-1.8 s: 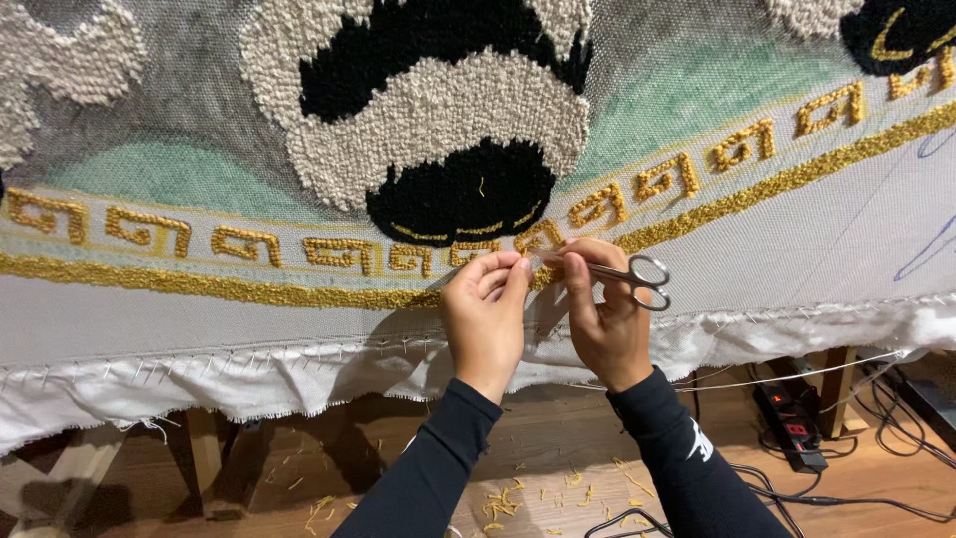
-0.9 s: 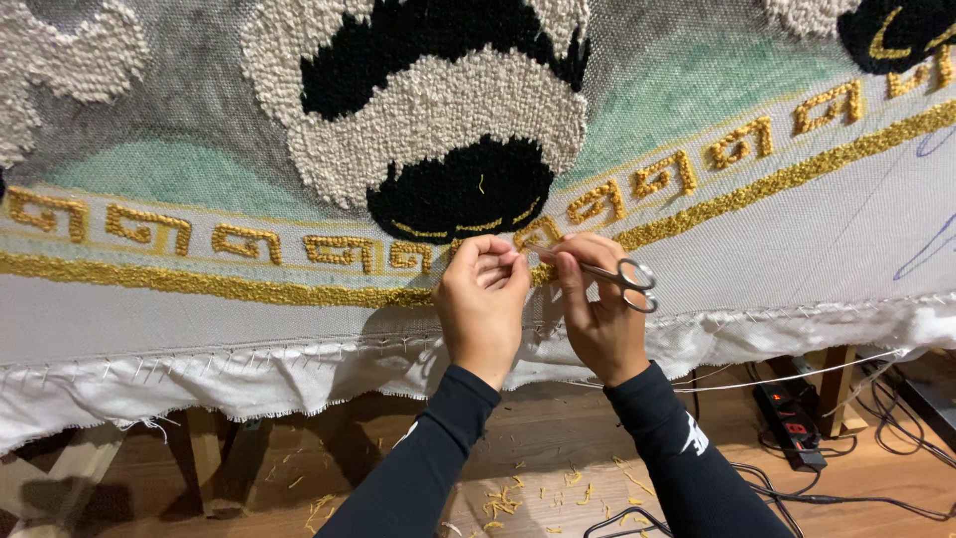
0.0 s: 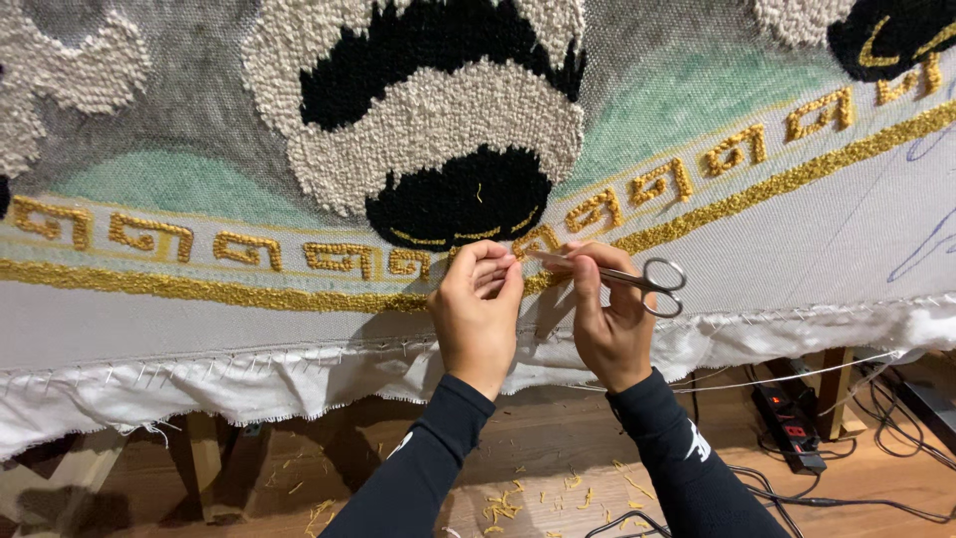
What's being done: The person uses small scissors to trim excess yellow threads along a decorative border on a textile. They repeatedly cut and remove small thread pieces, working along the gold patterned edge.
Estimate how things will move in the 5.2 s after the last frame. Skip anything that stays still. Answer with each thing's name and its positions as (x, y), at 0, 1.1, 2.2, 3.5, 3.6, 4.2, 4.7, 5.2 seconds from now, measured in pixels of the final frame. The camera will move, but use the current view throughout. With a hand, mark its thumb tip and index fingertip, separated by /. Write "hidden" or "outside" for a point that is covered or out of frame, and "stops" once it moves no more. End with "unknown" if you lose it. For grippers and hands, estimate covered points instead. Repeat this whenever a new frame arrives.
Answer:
small silver scissors: (617, 276) (600, 278) stops
right hand: (581, 261)/(574, 251) (560, 265)/(557, 257) (556, 264)/(557, 250) (558, 261)/(558, 251) (567, 259)/(565, 249) (557, 265)/(555, 256) (554, 265)/(557, 254) (562, 262)/(560, 252)

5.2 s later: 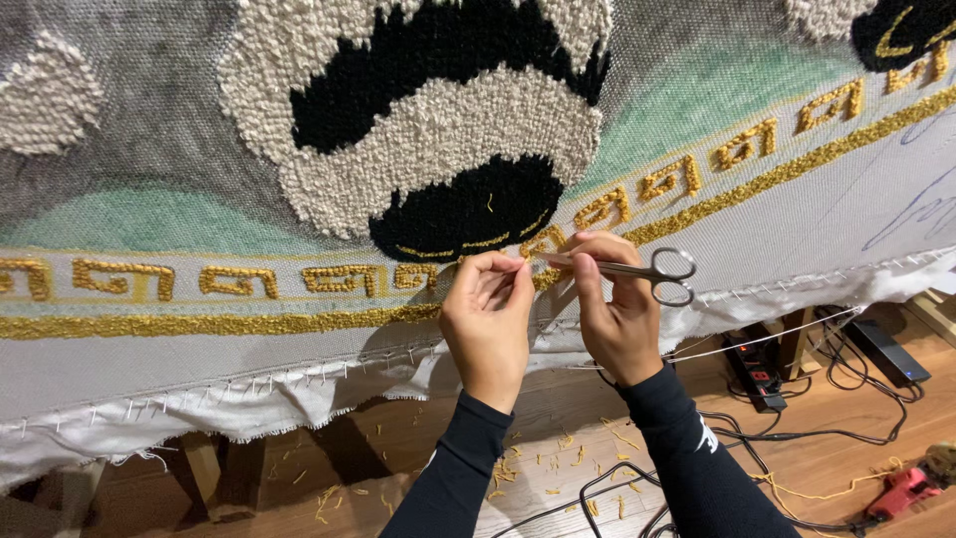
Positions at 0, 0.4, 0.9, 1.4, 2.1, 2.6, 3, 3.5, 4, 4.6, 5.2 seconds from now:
small silver scissors: (621, 269) (635, 268) (639, 271) (638, 270) (609, 269) (610, 267) (619, 269) (614, 269) (601, 268) (613, 268) (591, 269)
left hand: (526, 267)/(514, 263) (536, 271)/(517, 262) (527, 268)/(551, 274) (538, 267)/(534, 257) (517, 265)/(511, 261) stops
right hand: (582, 260)/(578, 249) (602, 259)/(595, 248) (603, 262)/(596, 249) (602, 263)/(598, 247) (564, 263)/(566, 246) (568, 258)/(567, 248) (578, 259)/(571, 249) (572, 259)/(566, 249) (556, 262)/(555, 251) (567, 258)/(565, 249) (548, 261)/(553, 246)

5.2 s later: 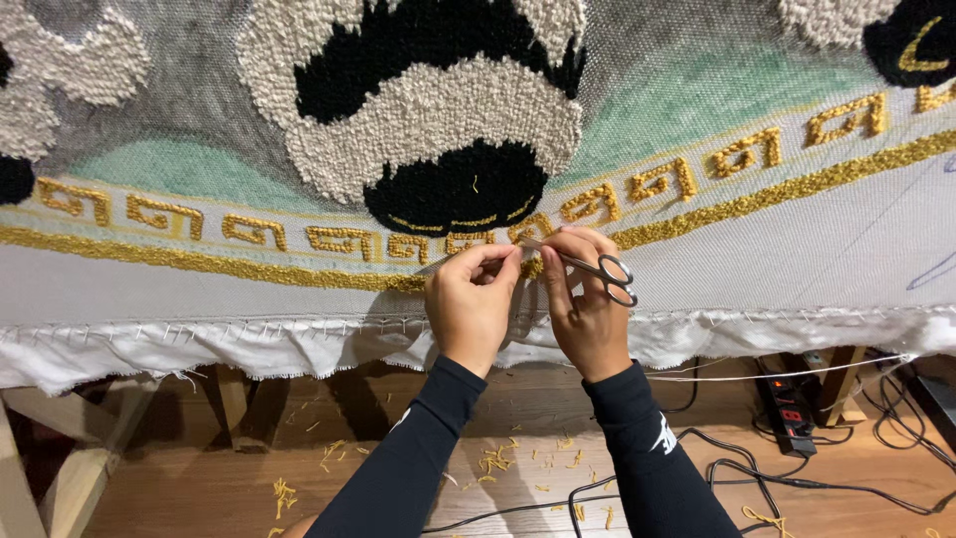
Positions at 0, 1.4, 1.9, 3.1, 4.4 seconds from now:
small silver scissors: (589, 267) (596, 271) (612, 273) (614, 272) (604, 274)
right hand: (546, 254)/(553, 241) (548, 261)/(553, 246) (572, 259)/(571, 242) (574, 257)/(575, 241) (561, 256)/(560, 246)

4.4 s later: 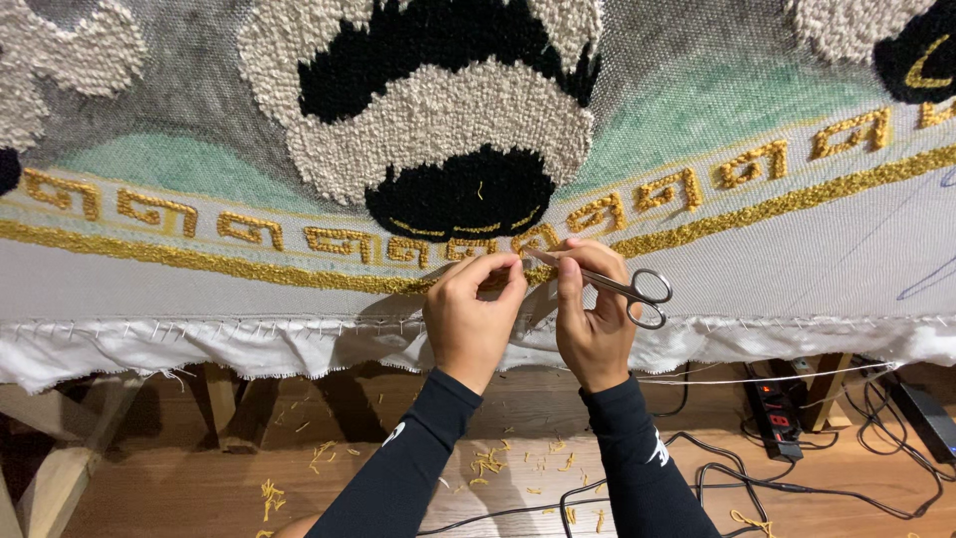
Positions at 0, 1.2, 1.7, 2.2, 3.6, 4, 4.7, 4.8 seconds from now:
small silver scissors: (608, 282) (605, 295) (595, 292) (582, 293) (583, 290) (588, 288) (586, 302) (599, 300)
right hand: (565, 263)/(564, 254) (567, 271)/(568, 256) (554, 268)/(560, 257) (546, 270)/(549, 256) (543, 267)/(546, 253) (547, 264)/(552, 253) (541, 282)/(540, 263) (559, 279)/(560, 264)

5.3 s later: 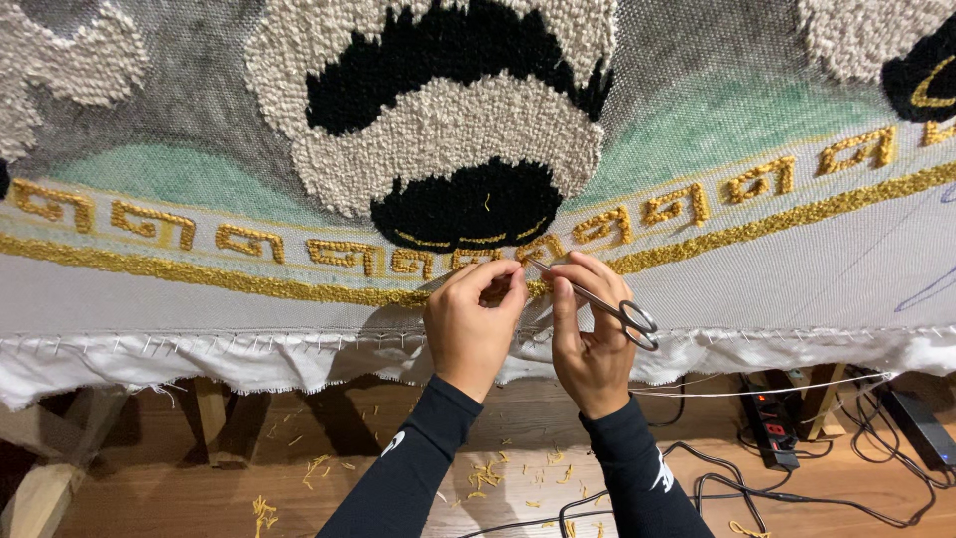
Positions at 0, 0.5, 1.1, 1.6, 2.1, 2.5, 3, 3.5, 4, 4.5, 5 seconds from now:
small silver scissors: (599, 302) (587, 306) (614, 307) (600, 298) (615, 301) (604, 293) (608, 295) (613, 297) (620, 296) (601, 291) (604, 292)
left hand: (518, 274)/(514, 266) (520, 271)/(517, 264) (522, 266)/(518, 262) (525, 269)/(519, 261) (523, 267)/(515, 249) (526, 266)/(515, 241) stops

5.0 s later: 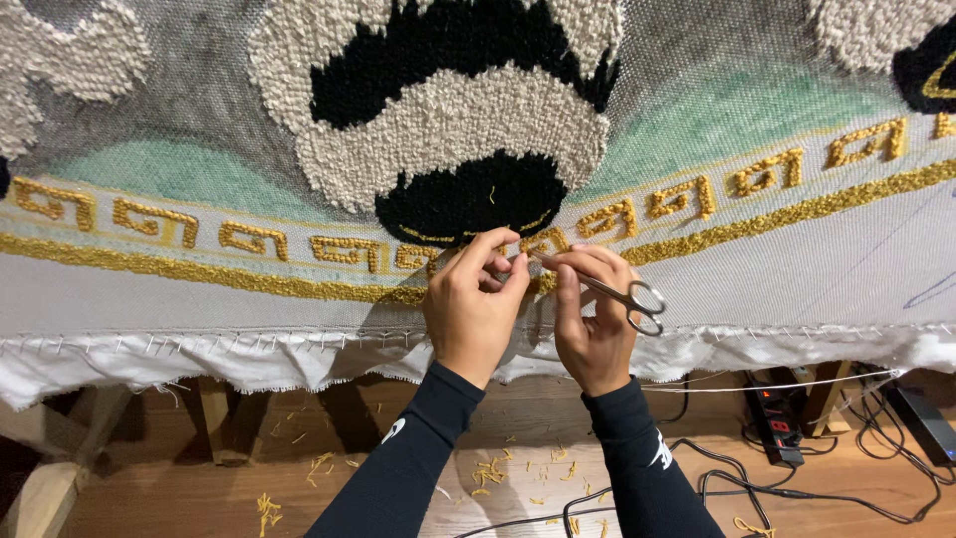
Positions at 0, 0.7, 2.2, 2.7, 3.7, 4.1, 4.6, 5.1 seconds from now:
small silver scissors: (606, 290) (619, 296) (613, 294) (606, 293) (616, 294) (630, 298) (686, 296) (663, 284)
left hand: (523, 259)/(513, 235) (523, 259)/(513, 235) (524, 261)/(514, 237) (524, 261)/(514, 235) (524, 272)/(515, 237) (533, 289)/(533, 244) (552, 336)/(548, 253) (468, 293)/(434, 215)
right hand: (562, 272)/(554, 263) (573, 273)/(573, 266) (568, 269)/(566, 261) (561, 272)/(554, 265) (573, 277)/(567, 267) (593, 281)/(593, 267) (653, 281)/(635, 272) (631, 281)/(600, 294)

